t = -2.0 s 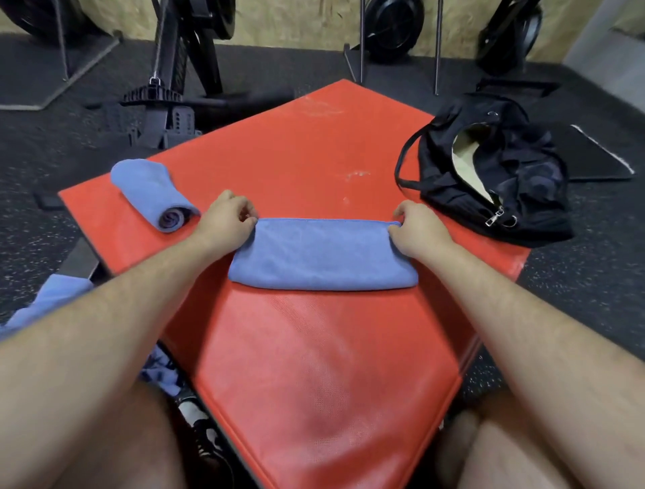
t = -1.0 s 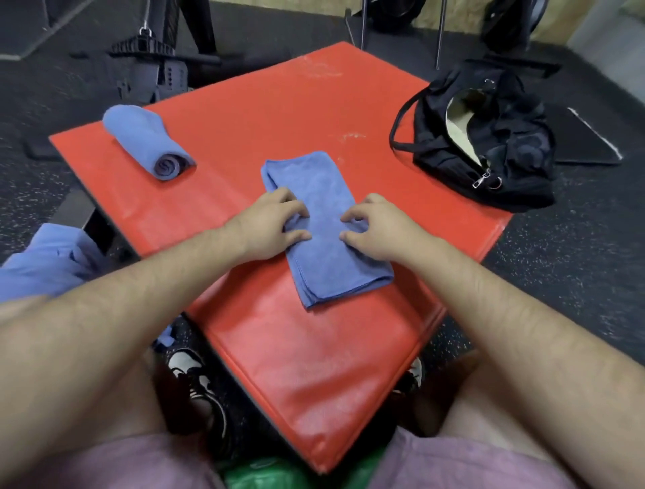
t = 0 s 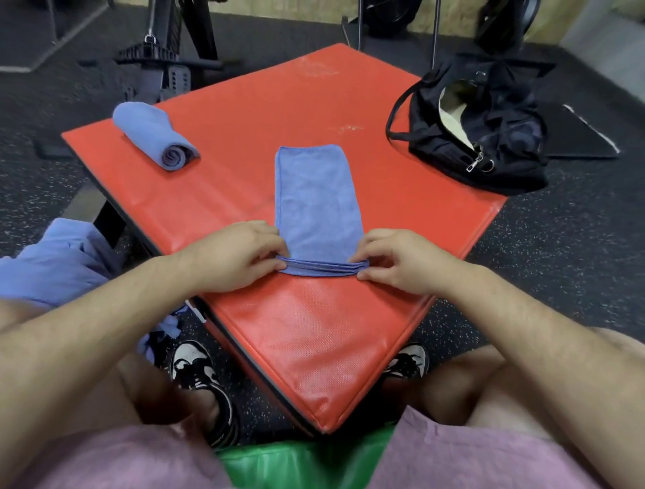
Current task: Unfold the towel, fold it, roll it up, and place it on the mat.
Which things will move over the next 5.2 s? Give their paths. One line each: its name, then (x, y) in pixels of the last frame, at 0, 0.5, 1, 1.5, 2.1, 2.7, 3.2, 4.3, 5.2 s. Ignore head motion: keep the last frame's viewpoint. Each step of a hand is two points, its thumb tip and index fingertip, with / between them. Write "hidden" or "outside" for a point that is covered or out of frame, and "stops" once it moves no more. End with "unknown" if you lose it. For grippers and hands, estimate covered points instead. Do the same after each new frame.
blue microfiber towel: (319, 212) (316, 201) (319, 202) (321, 203) (318, 207) (319, 215) (317, 222) (195, 72) (145, 114)
rolled blue microfiber towel: (154, 136) (154, 136) (154, 136) (154, 136) (154, 136) (154, 136) (154, 136) (154, 136) (133, 142)
left hand: (288, 266)/(284, 261) (283, 236)/(287, 229) (284, 246)/(291, 237) (286, 253)/(288, 229) (297, 236)/(289, 221) (296, 208)/(280, 208) (292, 209)/(279, 204) (197, 93)/(187, 69) (146, 137)/(128, 118)
right hand: (360, 276)/(352, 261) (356, 242)/(354, 243) (358, 245)/(352, 238) (358, 250)/(350, 237) (352, 238)/(347, 227) (345, 213)/(350, 213) (335, 225)/(346, 218) (216, 92)/(215, 77) (149, 115)/(165, 106)

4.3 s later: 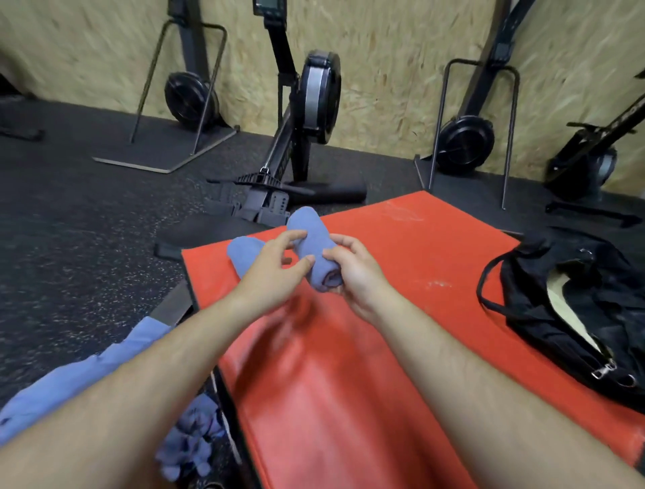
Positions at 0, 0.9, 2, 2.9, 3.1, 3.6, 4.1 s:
blue microfiber towel: (315, 248) (255, 258) (257, 266) (336, 289) (347, 321) (362, 329) (362, 330)
rolled blue microfiber towel: (246, 256) (234, 267) stops
left hand: (309, 257)/(305, 235) (249, 276)/(239, 255) (104, 347)/(115, 344) (328, 303)/(337, 293) (347, 332)/(355, 322) (341, 351)/(344, 325) (348, 341)/(354, 312)
right hand: (326, 257)/(326, 243) (257, 256)/(270, 245) (107, 324)/(112, 312) (366, 320)/(351, 302) (384, 353)/(372, 330) (372, 345)/(369, 343) (371, 323)/(371, 331)

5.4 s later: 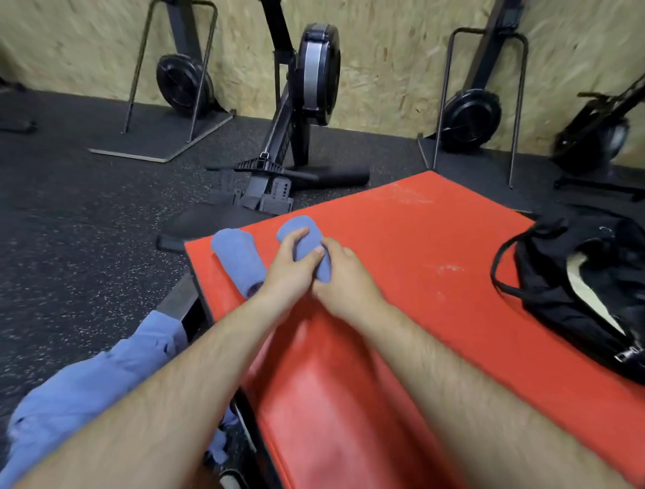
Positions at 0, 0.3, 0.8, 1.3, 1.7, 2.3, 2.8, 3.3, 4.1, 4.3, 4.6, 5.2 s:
blue microfiber towel: (305, 245) (277, 237) (275, 244) (261, 246) (267, 242) (300, 263) (268, 247) (261, 248) (267, 251) stops
blue microfiber towel: hidden hidden hidden hidden hidden hidden hidden hidden (69, 452) (74, 439) (92, 428) (81, 378)
left hand: (320, 247)/(310, 229) (244, 260)/(237, 242) (259, 266)/(255, 251) (241, 266)/(242, 252) (244, 258)/(239, 246) (250, 260)/(244, 247) (249, 261)/(242, 246) (239, 253)/(228, 240) (48, 427)/(58, 413) (63, 419)/(64, 392) (70, 399)/(70, 396) (28, 322)/(39, 326)
right hand: (312, 281)/(322, 248) (286, 262)/(296, 238) (285, 264)/(291, 237) (270, 256)/(274, 247) (265, 258)/(282, 242) (296, 241)/(313, 232) (275, 242)/(281, 238) (274, 235)/(279, 251) (60, 424)/(69, 407) (98, 411)/(103, 398) (92, 398)/(102, 380) (69, 330)/(69, 319)

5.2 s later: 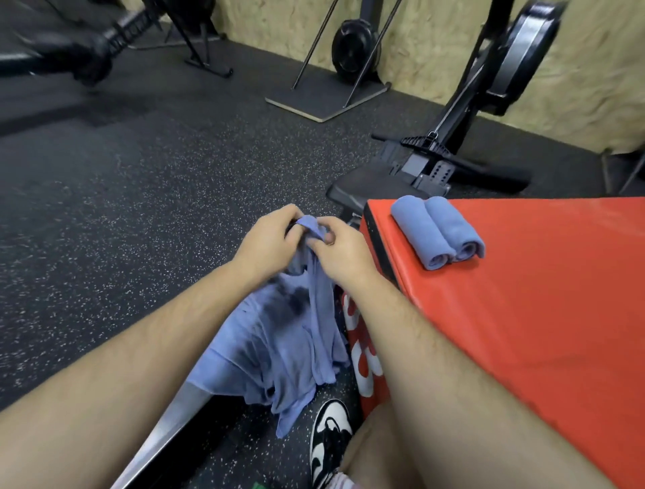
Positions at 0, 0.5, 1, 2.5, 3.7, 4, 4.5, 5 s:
blue microfiber towel: (314, 277) (595, 213) (587, 436) (624, 454) outside outside outside outside
left hand: (299, 223)/(302, 228) outside outside outside outside outside unknown
right hand: (315, 239)/(313, 230) outside outside outside outside outside unknown

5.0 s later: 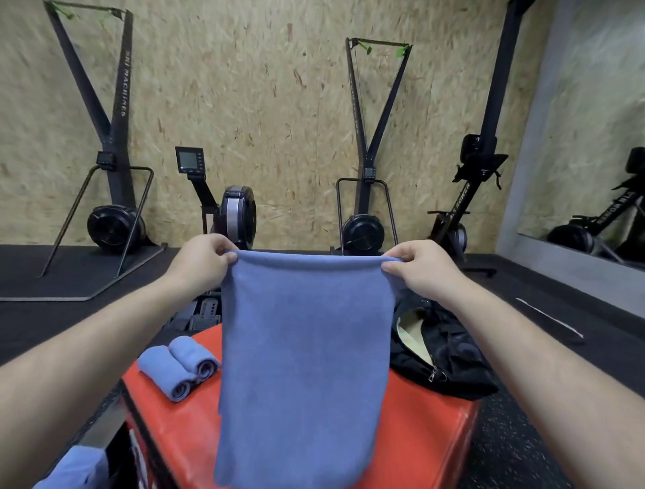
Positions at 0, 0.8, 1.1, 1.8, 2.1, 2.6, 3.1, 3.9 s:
blue microfiber towel: (305, 368) (313, 389) (309, 406) (310, 458) (311, 464) (311, 478) (312, 474) (312, 468)
left hand: (232, 254)/(238, 256) (250, 411)/(250, 412) (251, 452)/(252, 445) (309, 443)/(305, 424) (306, 457)/(307, 439) (302, 396)/(305, 381) (302, 389)/(291, 388) (267, 373)/(265, 377)
right hand: (386, 264)/(381, 265) (376, 418)/(381, 435) (367, 456)/(366, 448) (330, 450)/(328, 438) (325, 469)/(328, 455) (326, 395)/(323, 386) (332, 388)/(338, 391) (368, 374)/(370, 377)

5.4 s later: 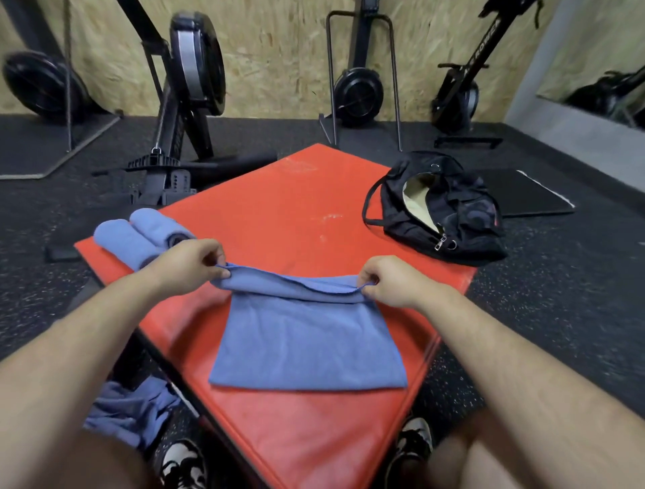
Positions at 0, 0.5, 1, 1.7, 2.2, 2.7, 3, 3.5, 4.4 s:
blue microfiber towel: (304, 328) (304, 332) (303, 329) (300, 205) (313, 212) (307, 193) (310, 185) (311, 301) (311, 290)
left hand: (225, 274)/(218, 269) (226, 283)/(219, 277) (228, 275)/(217, 273) (189, 96)/(167, 100) (138, 35)/(131, 53) (202, 102)/(197, 106) (214, 171)/(209, 175) (221, 309)/(217, 314) (246, 249)/(247, 252)
right hand: (369, 290)/(362, 290) (360, 315)/(352, 310) (363, 293)/(364, 292) (420, 110)/(415, 101) (485, 70)/(489, 80) (420, 122)/(415, 125) (411, 179)/(410, 181) (400, 316)/(402, 317) (375, 261)/(377, 263)

